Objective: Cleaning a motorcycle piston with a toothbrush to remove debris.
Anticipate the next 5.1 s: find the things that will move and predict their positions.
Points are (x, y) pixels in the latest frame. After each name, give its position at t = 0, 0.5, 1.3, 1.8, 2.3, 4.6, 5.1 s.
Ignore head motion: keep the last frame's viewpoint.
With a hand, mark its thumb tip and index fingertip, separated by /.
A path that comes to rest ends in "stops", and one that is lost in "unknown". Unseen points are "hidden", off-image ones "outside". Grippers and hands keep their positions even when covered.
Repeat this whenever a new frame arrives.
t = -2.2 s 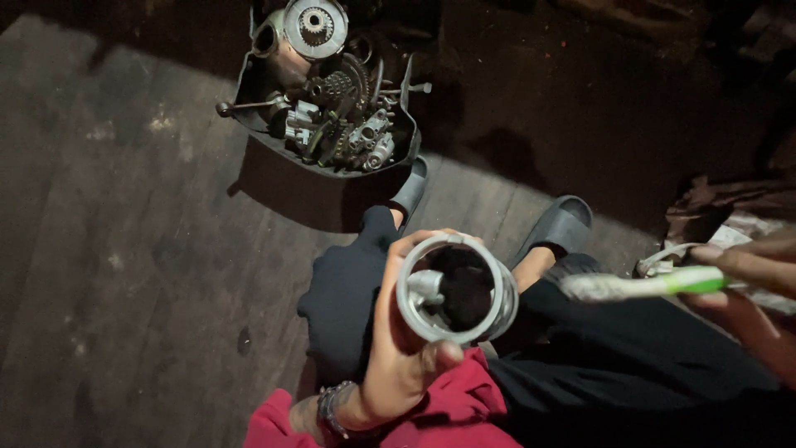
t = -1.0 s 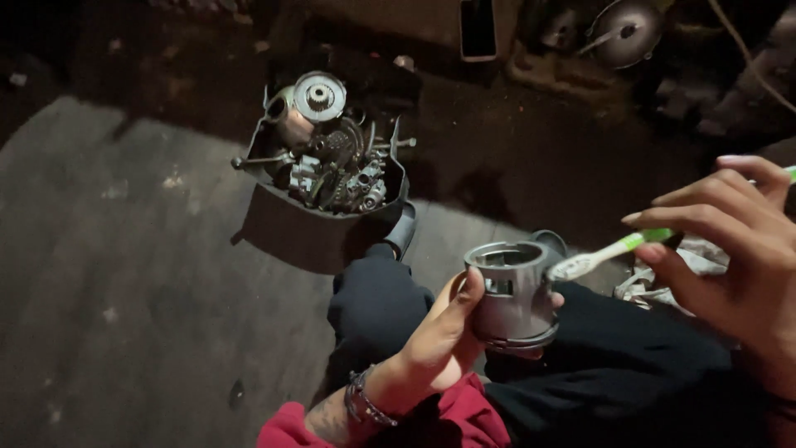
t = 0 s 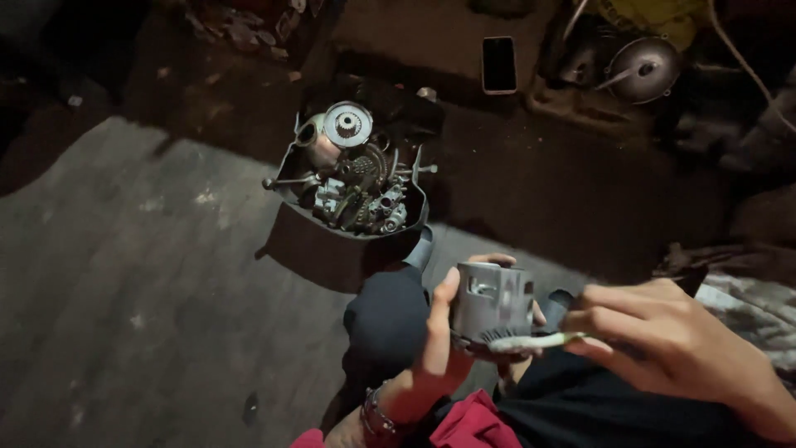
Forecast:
silver metal piston: (493, 310) (503, 316) (505, 287) (508, 291) (505, 303) stops
green and white toothbrush: (597, 333) (618, 296) (607, 275) (630, 263) (618, 288) hidden hidden
left hand: (454, 270)/(511, 258) (469, 276)/(520, 265) (471, 277)/(484, 241) (480, 282)/(488, 240) (466, 281)/(494, 249) (473, 278)/(521, 255) (470, 278)/(517, 256)
right hand: (579, 350)/(572, 334) (596, 314)/(609, 305) (588, 307)/(573, 278) (598, 297)/(587, 275) (604, 307)/(605, 303) (758, 399)/(727, 363) unknown

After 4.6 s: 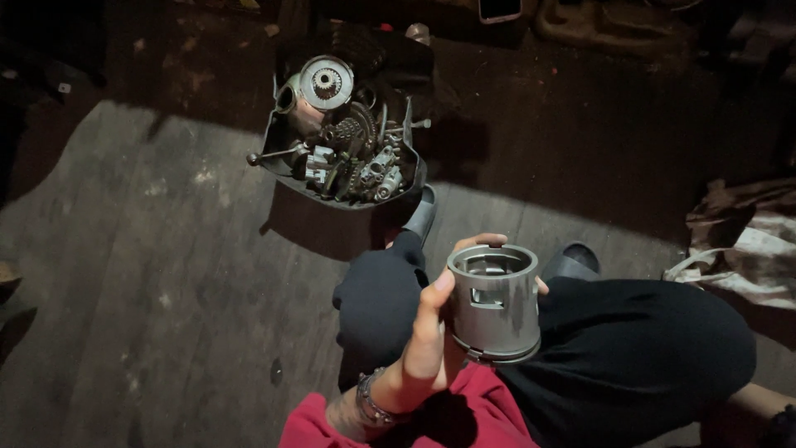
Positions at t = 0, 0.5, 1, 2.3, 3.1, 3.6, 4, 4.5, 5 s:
silver metal piston: (494, 302) (489, 301) (494, 313) (510, 297) (566, 238) (500, 205) (493, 216) (495, 229) (490, 232)
green and white toothbrush: hidden hidden (619, 282) (670, 275) outside (712, 170) (667, 149) (660, 170) (647, 185)
left hand: (447, 271)/(504, 236) (443, 271)/(500, 237) (451, 278)/(506, 245) (481, 277)/(530, 231) (513, 190)/(606, 155) (463, 166)/(522, 132) (448, 178)/(504, 146) (450, 185)/(503, 163) (448, 186)/(516, 158)

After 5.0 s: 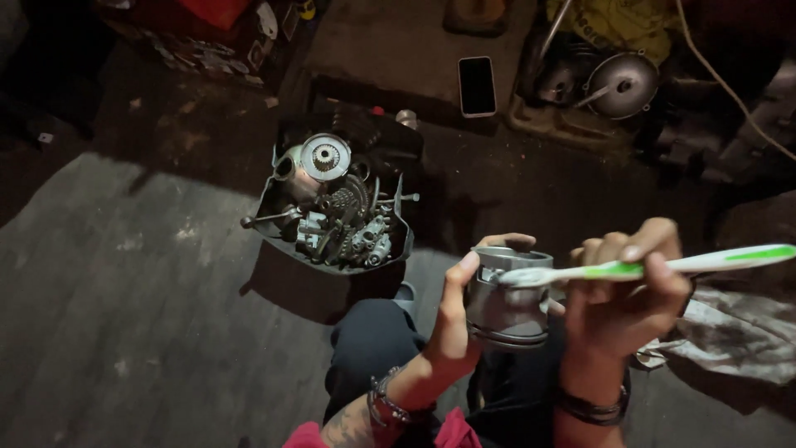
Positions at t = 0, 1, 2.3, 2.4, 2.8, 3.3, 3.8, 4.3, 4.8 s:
silver metal piston: (510, 299) (504, 306) (514, 310) (512, 312) (524, 318) (526, 312) (520, 304) (512, 299) (500, 292)
green and white toothbrush: (641, 268) (687, 254) (647, 252) (676, 241) (674, 239) (662, 247) (636, 261) (644, 256) (647, 297)
left hand: (475, 257)/(529, 238) (471, 255)/(535, 244) (484, 272)/(539, 266) (484, 273)/(534, 272) (499, 288)/(539, 279) (502, 296)/(527, 274) (495, 289)/(521, 268) (488, 281)/(510, 263) (472, 262)/(506, 248)
right hand: (656, 256)/(639, 261) (725, 262)/(707, 241) (651, 245)/(628, 263) (679, 235)/(655, 250) (679, 235)/(653, 250) (665, 238)/(640, 254) (637, 254)/(613, 268) (624, 266)/(611, 256) (624, 300)/(620, 294)

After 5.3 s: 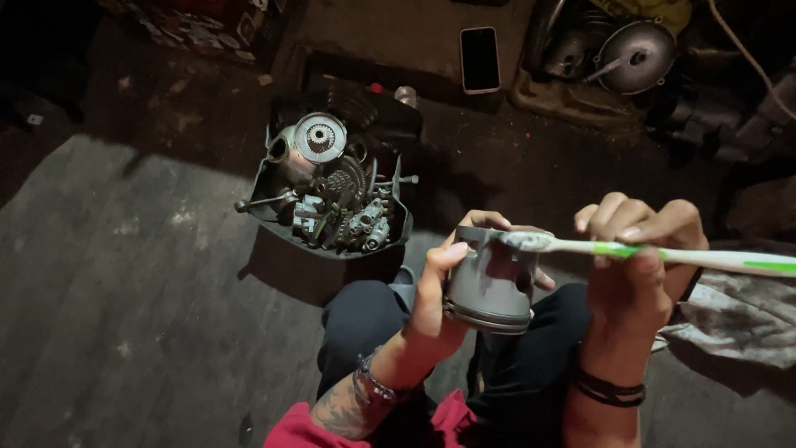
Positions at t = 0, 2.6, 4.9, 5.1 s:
silver metal piston: (493, 280) (500, 257) stops
green and white toothbrush: (653, 254) (616, 277) stops
left hand: (462, 250)/(507, 223) (479, 255)/(498, 202) stops

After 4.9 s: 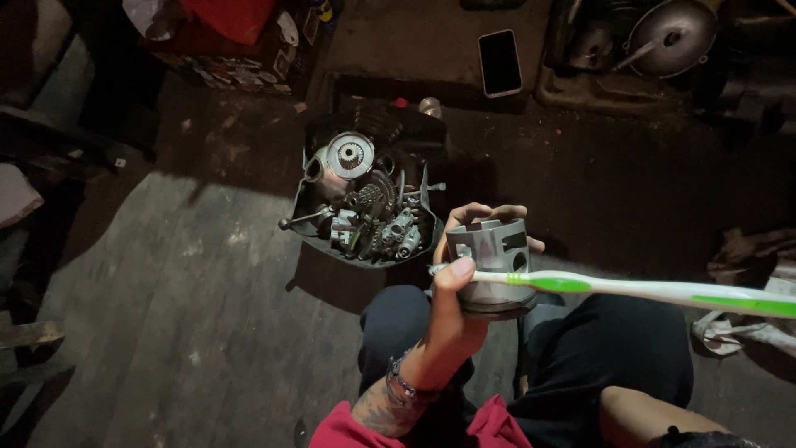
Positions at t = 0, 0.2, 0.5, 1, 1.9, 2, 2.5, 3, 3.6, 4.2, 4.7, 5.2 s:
silver metal piston: (491, 268) (494, 269) (493, 272) (496, 266) (507, 272) (506, 274) (515, 299) (514, 305) (509, 299) (498, 274) (529, 257) (519, 250)
green and white toothbrush: (616, 289) (617, 290) (613, 292) (618, 281) (642, 211) (638, 217) (622, 240) (662, 226) (633, 247) (692, 186) (692, 207) (686, 229)
left hand: (466, 267)/(489, 211) (468, 268)/(492, 212) (467, 268)/(490, 214) (470, 258)/(493, 206) (465, 227)/(522, 215) (476, 231)/(525, 219) (485, 248)/(553, 246) (489, 264)/(552, 241) (480, 242)/(549, 247) (456, 228)/(509, 204) (461, 231)/(524, 224) (442, 232)/(524, 215)

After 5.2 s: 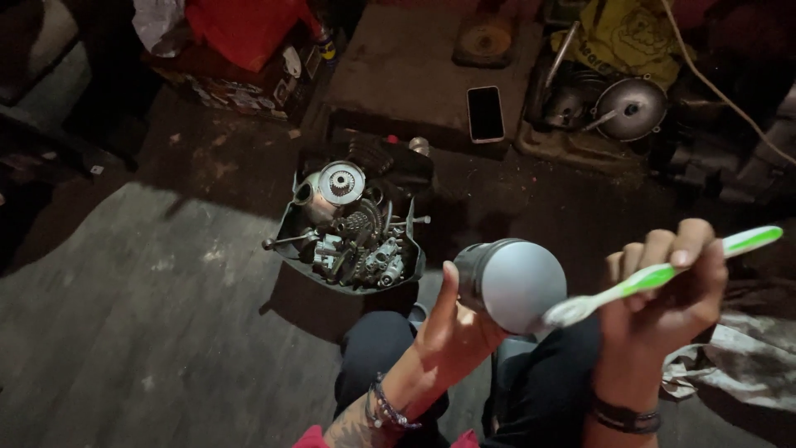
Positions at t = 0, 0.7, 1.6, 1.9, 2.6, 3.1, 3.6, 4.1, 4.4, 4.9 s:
silver metal piston: (512, 285) (514, 263) (503, 300) (496, 303) (474, 293) (491, 303) (472, 280) (482, 295) (487, 294) (471, 294)
green and white toothbrush: (662, 273) (658, 267) (634, 296) (647, 287) (655, 284) (646, 294) (652, 286) (648, 279) (670, 279) (653, 291)
left hand: (443, 262)/(515, 253) (456, 259)/(534, 259) (460, 277)/(533, 234) (460, 280)/(522, 256) (445, 279)/(501, 224) (461, 292)/(521, 238) (436, 254)/(504, 226) (451, 256)/(534, 254) (452, 267)/(526, 247) (432, 271)/(508, 239)
right hand: (716, 247)/(685, 270) (711, 250)/(682, 264) (680, 273)/(653, 288) (697, 259)/(669, 277) (715, 261)/(683, 276) (693, 261)/(663, 285) (719, 275)/(674, 278) (697, 260)/(669, 272) (727, 259)/(693, 274) (705, 267)/(671, 284)

